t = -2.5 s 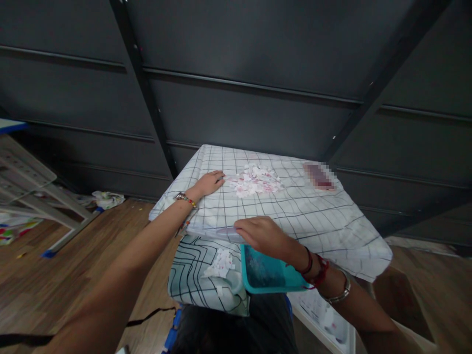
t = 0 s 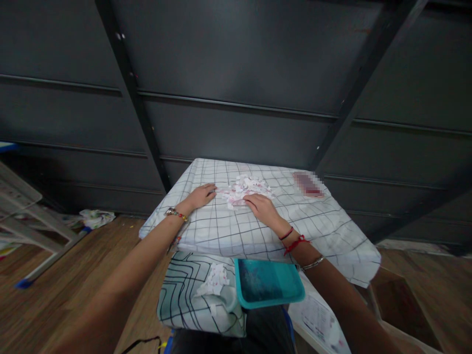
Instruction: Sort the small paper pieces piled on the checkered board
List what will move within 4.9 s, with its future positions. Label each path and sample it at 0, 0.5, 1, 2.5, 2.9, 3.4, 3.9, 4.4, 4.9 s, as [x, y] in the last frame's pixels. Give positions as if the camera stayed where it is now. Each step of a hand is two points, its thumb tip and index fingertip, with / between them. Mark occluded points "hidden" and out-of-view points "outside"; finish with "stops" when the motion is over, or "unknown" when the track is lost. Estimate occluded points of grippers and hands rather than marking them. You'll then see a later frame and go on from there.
translucent pink plastic scraper: [238, 203] [237, 206] [238, 208] [235, 209] [237, 210] [244, 210] [236, 217] [228, 224] [212, 249]
right hand: [247, 203]/[242, 201] [244, 206]/[240, 206] [246, 207]/[241, 207] [243, 208]/[239, 208] [244, 208]/[241, 208] [253, 210]/[249, 210] [245, 217]/[241, 216] [237, 224]/[233, 223] [222, 246]/[219, 249]

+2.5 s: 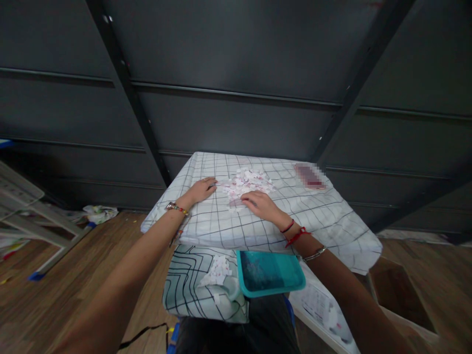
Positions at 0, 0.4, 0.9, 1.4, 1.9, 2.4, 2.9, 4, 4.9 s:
translucent pink plastic scraper: [236, 203] [238, 203] [245, 203] [237, 210] [230, 217] [214, 242] [249, 197] [263, 194] [262, 191]
right hand: [244, 202]/[240, 201] [245, 201]/[242, 201] [254, 203]/[250, 203] [246, 210]/[242, 209] [239, 217]/[234, 216] [224, 239]/[221, 241] [257, 198]/[252, 196] [272, 191]/[265, 191] [271, 189]/[265, 189]

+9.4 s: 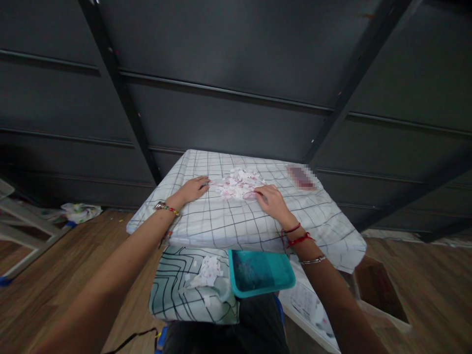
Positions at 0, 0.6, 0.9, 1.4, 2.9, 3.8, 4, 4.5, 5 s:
translucent pink plastic scraper: [251, 195] [251, 197] [254, 195] [255, 195] [253, 197] [251, 213] [253, 220] [260, 232] [262, 250]
left hand: [208, 187]/[211, 182] [209, 187]/[210, 182] [209, 187]/[211, 181] [208, 187]/[211, 182] [221, 214]/[222, 185] stops
right hand: [257, 195]/[253, 195] [258, 194]/[254, 196] [262, 191]/[258, 193] [264, 193]/[259, 195] [260, 196]/[255, 196] [259, 209]/[255, 211] [261, 214]/[257, 218] [269, 227]/[266, 232] [273, 244]/[267, 246]

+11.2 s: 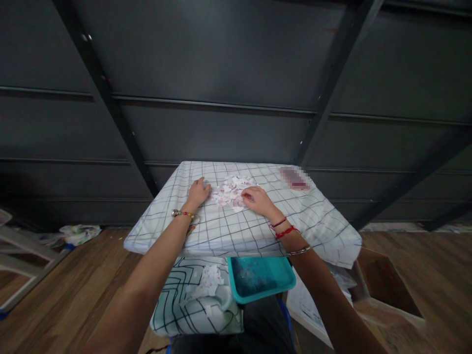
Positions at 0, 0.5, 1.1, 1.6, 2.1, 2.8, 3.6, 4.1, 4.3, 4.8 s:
translucent pink plastic scraper: [238, 200] [237, 200] [239, 200] [241, 199] [244, 201] [246, 200] [254, 200] [253, 197] [248, 200] [248, 201]
right hand: [245, 199]/[241, 200] [244, 198]/[240, 199] [245, 198]/[242, 199] [248, 198]/[244, 198] [250, 196]/[248, 198] [252, 196]/[250, 199] [259, 197]/[258, 201] [259, 195]/[257, 197] [255, 200]/[252, 201] [255, 200]/[251, 200]

